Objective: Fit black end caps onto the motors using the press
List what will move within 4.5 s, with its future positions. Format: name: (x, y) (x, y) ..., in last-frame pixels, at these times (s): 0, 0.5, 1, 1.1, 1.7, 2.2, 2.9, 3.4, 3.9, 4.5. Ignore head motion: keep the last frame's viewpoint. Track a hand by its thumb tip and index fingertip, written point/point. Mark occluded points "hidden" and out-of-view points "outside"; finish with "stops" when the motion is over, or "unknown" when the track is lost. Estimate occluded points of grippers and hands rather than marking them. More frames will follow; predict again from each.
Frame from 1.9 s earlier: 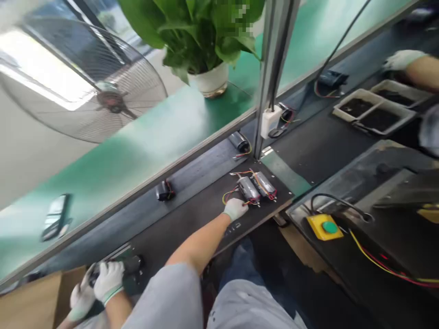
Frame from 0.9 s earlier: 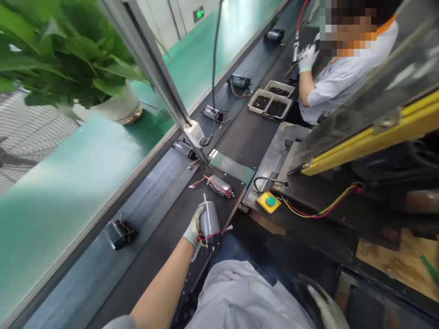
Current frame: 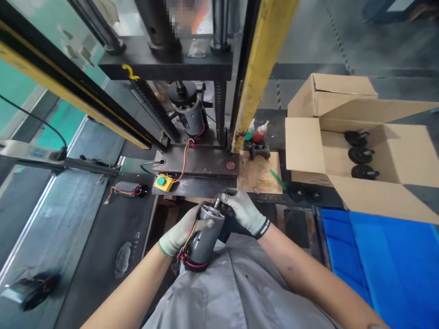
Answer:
grey cylindrical motor with wires: (204, 238) (205, 240) (196, 242) (196, 241) (202, 242) (210, 236) (211, 236) (214, 233) (222, 224) (217, 226)
green applicator stick: (277, 179) (276, 172) (278, 171) (276, 171) (273, 185) (281, 184) (270, 179) (281, 184) (248, 190) (235, 194)
left hand: (215, 222)/(219, 207) (212, 222)/(211, 217) (202, 227)/(201, 223) (203, 226)/(202, 221) (207, 227)/(207, 224) (219, 222)/(218, 218) (219, 222)/(220, 219) (224, 219)/(222, 217) (236, 216)/(230, 205) (231, 218)/(221, 207)
right hand: (216, 196)/(220, 203) (280, 174)/(283, 175) (280, 176)/(282, 175) (280, 176)/(281, 177) (277, 187)/(278, 192) (283, 185)/(287, 190) (273, 183)/(274, 188) (282, 189)/(284, 193) (253, 198)/(252, 203) (242, 200)/(245, 206)

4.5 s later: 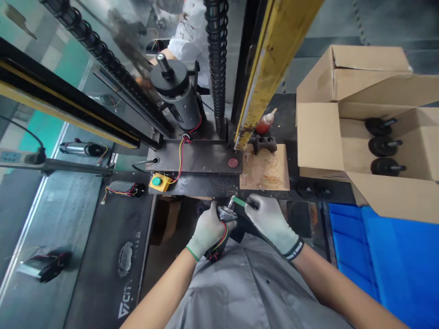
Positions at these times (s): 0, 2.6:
grey cylindrical motor with wires: (219, 232) outside
grey cylindrical motor with wires: (184, 104) (80, 283)
left hand: (235, 222)/(223, 209) outside
right hand: (247, 204)/(250, 211) (60, 298)/(60, 278)

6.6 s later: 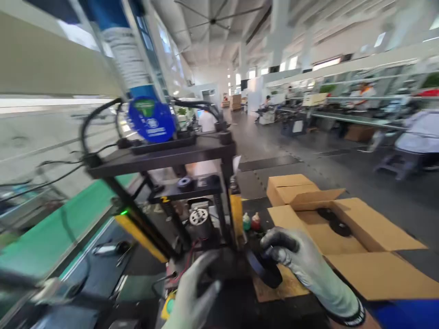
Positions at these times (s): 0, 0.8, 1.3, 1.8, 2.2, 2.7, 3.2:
black round end cap: (263, 266) (164, 275) (184, 220) (187, 222) stops
right hand: (272, 251)/(268, 249) (170, 271)/(170, 256) (185, 217)/(186, 213) (191, 218)/(190, 213) (191, 218)/(192, 213) (192, 218)/(192, 213) (194, 216)/(191, 213)

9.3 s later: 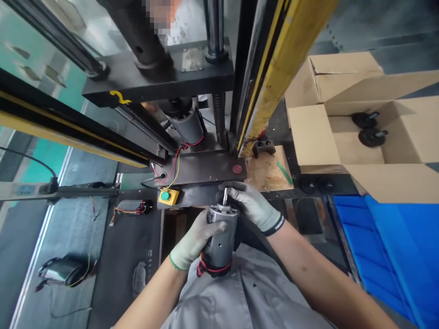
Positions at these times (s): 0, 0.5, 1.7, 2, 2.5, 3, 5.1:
grey cylindrical motor with wires: (220, 239) (235, 233) (245, 231) (237, 234) (234, 233) (235, 232) (187, 256)
green applicator stick: (284, 172) (284, 172) (284, 166) (277, 165) (277, 180) (277, 182) (283, 177)
left hand: (227, 224)/(229, 210) (245, 219)/(243, 208) (253, 215)/(251, 207) (244, 215)/(241, 210) (241, 216)/(239, 212) (243, 215)/(239, 213) (187, 248)/(191, 237)
right hand: (226, 190)/(220, 188) (242, 187)/(239, 190) (280, 174)/(277, 175) (281, 167)/(285, 171) (283, 179)/(286, 183) (282, 181)/(284, 185) (168, 131)/(191, 103)

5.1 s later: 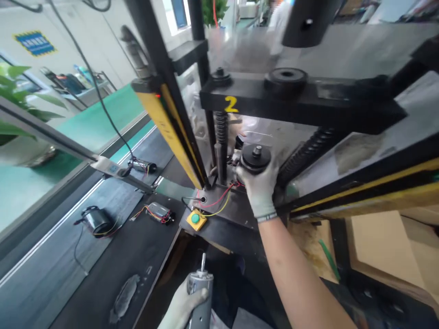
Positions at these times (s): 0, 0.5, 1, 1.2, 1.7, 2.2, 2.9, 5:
grey cylindrical motor with wires: (252, 175) (197, 220) (146, 261) (107, 291) (94, 284) (94, 284) hidden hidden
grey cylindrical motor with wires: (200, 300) outside outside outside outside (108, 235) (244, 232) (304, 149)
black round end cap: (256, 157) (196, 202) (145, 241) (90, 282) (77, 281) hidden hidden hidden
left hand: (206, 290)/(207, 276) (140, 322)/(149, 303) outside outside outside (134, 231)/(148, 215) (246, 236)/(236, 200) unknown

